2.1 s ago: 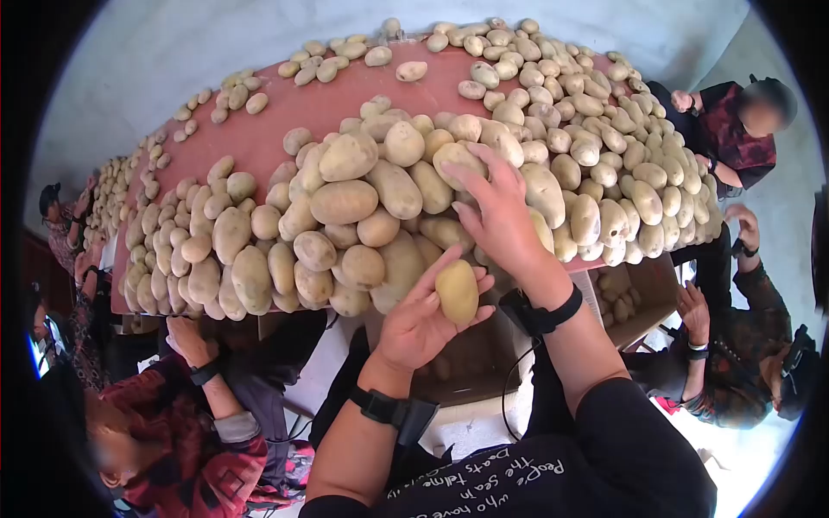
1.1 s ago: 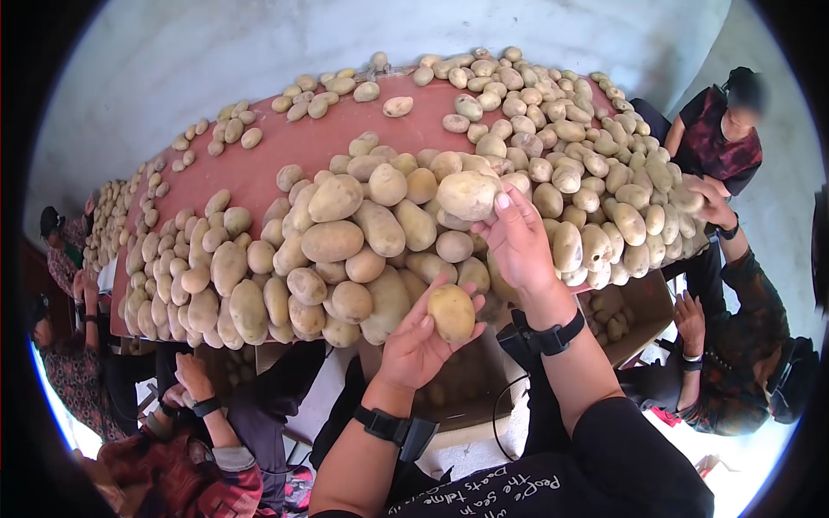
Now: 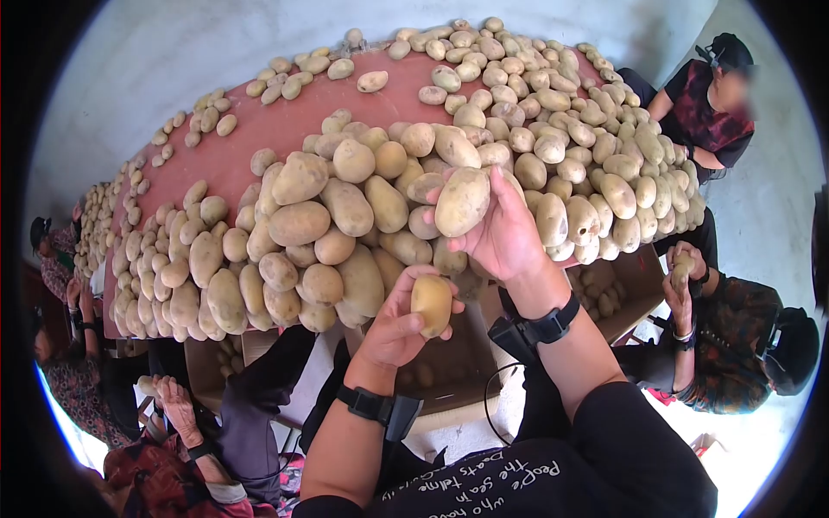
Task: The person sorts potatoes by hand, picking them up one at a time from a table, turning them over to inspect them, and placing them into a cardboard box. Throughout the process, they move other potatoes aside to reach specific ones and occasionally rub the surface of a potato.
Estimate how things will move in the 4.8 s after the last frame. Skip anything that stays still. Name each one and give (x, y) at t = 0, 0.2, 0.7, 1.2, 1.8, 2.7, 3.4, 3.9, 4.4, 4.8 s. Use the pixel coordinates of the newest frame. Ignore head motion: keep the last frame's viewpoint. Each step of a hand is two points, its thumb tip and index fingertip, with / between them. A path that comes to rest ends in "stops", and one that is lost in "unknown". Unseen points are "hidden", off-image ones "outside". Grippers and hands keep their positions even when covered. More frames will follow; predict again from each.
yellow oval potato: (431, 304) (443, 323) hidden hidden hidden hidden hidden hidden hidden hidden
pale oval potato: (462, 202) (461, 200) (435, 222) (409, 273) (400, 275) (417, 305) (409, 293) (443, 339) (434, 366) hidden
round brownish potato: (425, 223) (425, 223) (425, 223) (425, 223) (425, 223) (425, 223) (428, 224) (438, 210) (429, 237) (409, 282)
left hand: (418, 317)/(438, 269) (449, 338)/(462, 306) (425, 306)/(465, 312) (374, 278)/(429, 266) (358, 285)/(389, 258) (406, 334)/(412, 270) (378, 301)/(426, 264) (429, 336)/(461, 317) (444, 339)/(470, 329) (362, 281)/(429, 273)
right hand: (502, 162)/(444, 172) (502, 161)/(443, 170) (459, 195)/(420, 192) (418, 264)/(384, 252) (408, 291)/(380, 252) (430, 245)/(434, 205) (433, 237)/(446, 206) (450, 204)/(447, 191) (451, 237)/(418, 204) (434, 280)/(388, 251)

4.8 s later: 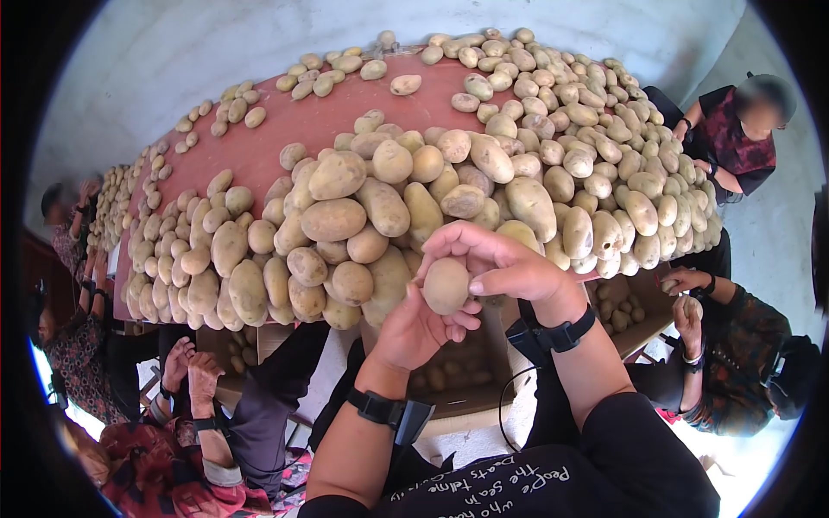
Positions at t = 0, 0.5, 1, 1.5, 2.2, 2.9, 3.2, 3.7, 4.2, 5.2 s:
round brownish potato: (446, 285) (443, 289) (451, 286) (443, 286) (441, 283) (479, 304) (475, 300) (468, 303) (464, 306) (456, 364)
small yellowish blemished potato: (462, 201) (462, 201) (462, 201) (462, 201) (462, 201) (463, 201) (462, 200) (461, 198) (490, 216) (485, 235)
left hand: (396, 281)/(461, 278) (432, 309)/(429, 269) (446, 311)/(437, 270) (405, 291)/(450, 269) (422, 303)/(433, 268) (469, 325)/(473, 284) (462, 319)/(470, 284) (459, 321)/(465, 283) (447, 324)/(469, 273) (450, 337)/(479, 336)
right hand: (473, 284)/(426, 253) (465, 295)/(428, 249) (457, 311)/(434, 272) (456, 306)/(427, 266) (450, 296)/(426, 259) (478, 229)/(468, 185) (467, 234)/(455, 187) (462, 222)/(462, 179) (520, 169)/(473, 198) (507, 182)/(469, 228)

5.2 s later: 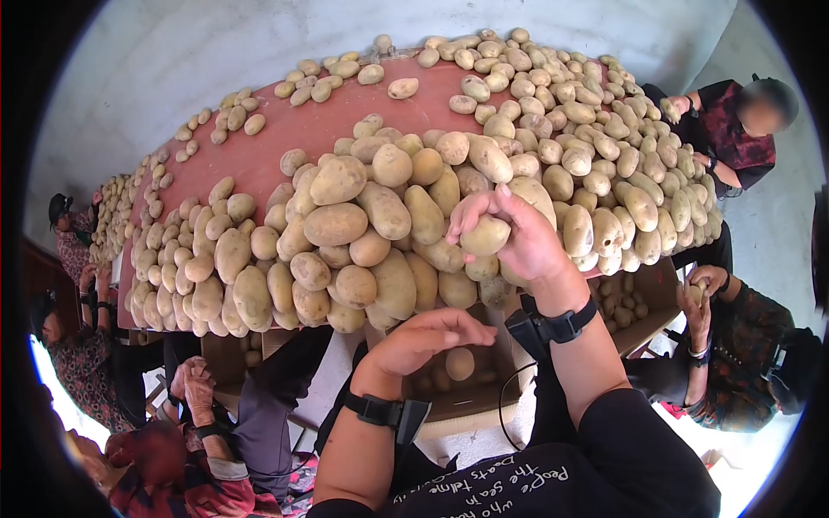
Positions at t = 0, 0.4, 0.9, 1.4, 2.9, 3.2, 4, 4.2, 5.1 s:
small yellowish blemished potato: (484, 236) (451, 285) (436, 286) (416, 277) (447, 298) (441, 286) (451, 255) (450, 256) (456, 306)
left hand: (453, 338)/(482, 336) (423, 286)/(464, 275) (417, 303)/(437, 263) (403, 288)/(424, 259) (418, 295)/(458, 272) (464, 314)/(478, 312) (461, 303)/(464, 296) (461, 300)/(465, 292) (429, 305)/(462, 285)
right hand: (505, 182)/(469, 229) (450, 257)/(429, 272) (442, 280)/(418, 260) (425, 457)/(384, 446) (454, 330)/(432, 282) (443, 303)/(429, 251) (472, 236)/(443, 209) (472, 235)/(445, 211) (454, 288)/(440, 284)

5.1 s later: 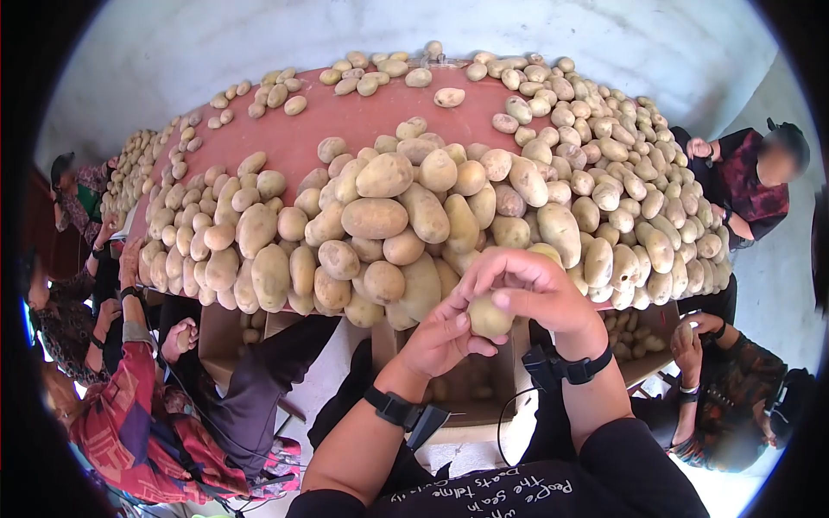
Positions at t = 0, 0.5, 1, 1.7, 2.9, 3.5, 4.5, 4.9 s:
small yellowish blemished potato: (490, 315) (499, 354) (498, 377) (494, 378) hidden hidden hidden hidden
yellow-green oblong potato: (461, 223) (461, 223) (465, 219) (485, 226) (477, 298) stops
left hand: (459, 310)/(491, 297) (480, 365)/(515, 329) (483, 390)/(517, 360) (476, 386)/(512, 378) (449, 322)/(473, 266) (471, 318)/(462, 246) (476, 320)/(476, 262) (462, 303)/(476, 265)
right hand: (494, 297)/(481, 291) (480, 261)/(469, 239) (464, 270)/(455, 247) (499, 248)/(498, 242) (510, 281)/(492, 251) (499, 308)/(474, 249) (498, 322)/(474, 266) (500, 321)/(468, 277)

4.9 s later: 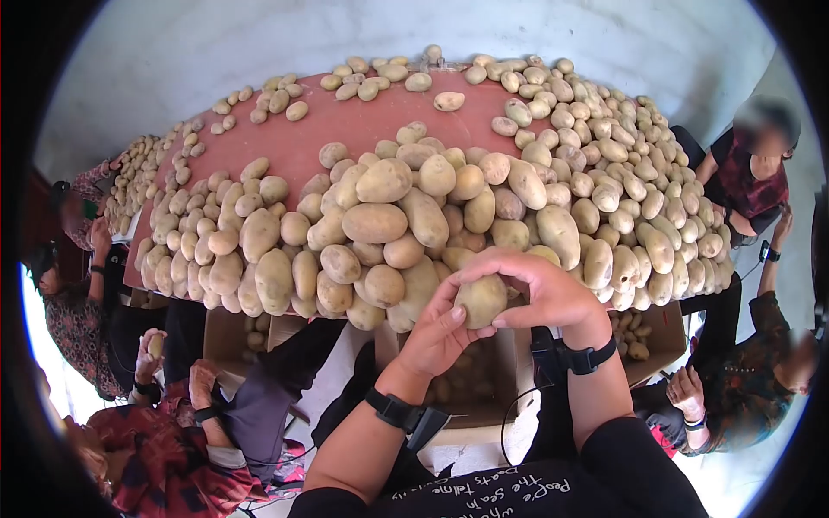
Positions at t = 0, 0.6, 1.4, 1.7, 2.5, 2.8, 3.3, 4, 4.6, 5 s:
yellow-green oblong potato: (481, 300) (450, 336) (454, 319) (465, 311) (458, 387) hidden hidden hidden hidden hidden
large long potato: (425, 218) (423, 216) (466, 235) (473, 231) (476, 232) (478, 232) (468, 271) (482, 279) (473, 278) (473, 272)
left hand: (460, 306)/(475, 268) (435, 342)/(462, 309) (437, 321)/(465, 291) (429, 300)/(469, 279) (450, 313)/(490, 329) (438, 292)/(471, 276) (409, 277)/(458, 266) (447, 328)/(408, 283) (439, 300)/(446, 268) (456, 310)/(444, 258)
right hand: (497, 324)/(465, 281) (435, 272)/(417, 229) (487, 240)/(489, 225) (492, 247)/(495, 219) (493, 252)/(497, 218) (496, 250)/(495, 216) (496, 284)/(482, 244) (496, 301)/(491, 252) (488, 299)/(475, 232) (495, 283)/(481, 230)

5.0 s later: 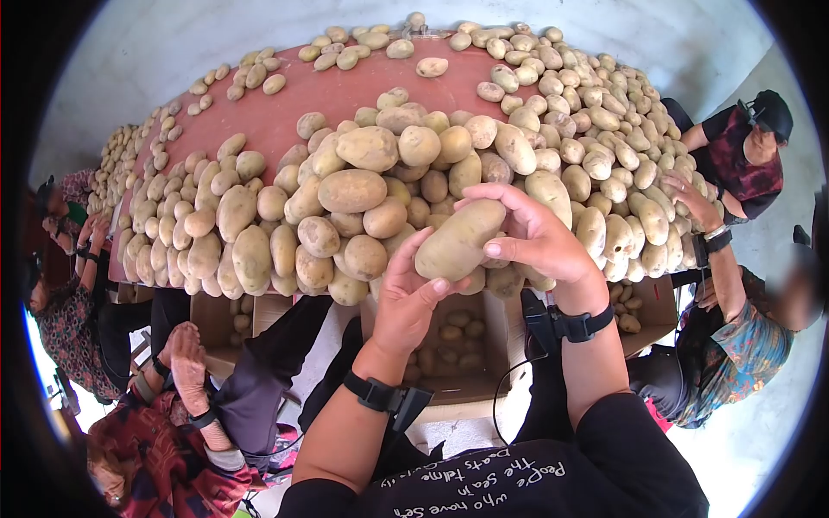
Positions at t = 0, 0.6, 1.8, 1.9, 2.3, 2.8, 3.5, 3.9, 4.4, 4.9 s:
large long potato: (460, 240) (468, 249) (488, 286) (488, 305) (469, 341) hidden hidden hidden hidden hidden
round tan potato: (365, 256) (365, 256) (367, 257) (368, 257) (369, 257) (370, 262) (486, 245) (477, 262) (468, 267) (462, 260)
left hand: (443, 281)/(428, 225) (428, 261)/(450, 236) (384, 279)/(351, 239) (383, 277)/(352, 234) (382, 273)/(358, 232) (374, 280)/(346, 242) (480, 389)/(492, 359) (455, 286)/(477, 271) (462, 286)/(456, 244) (453, 290)/(429, 249)
right hand: (485, 250)/(468, 194) (493, 261)/(482, 221) (503, 285)/(479, 250) (504, 313)/(476, 276) (490, 329)/(463, 315) (450, 299)/(422, 268) (484, 249)/(461, 229) (484, 264)/(457, 242) (480, 248)/(456, 229) (464, 274)/(442, 239)

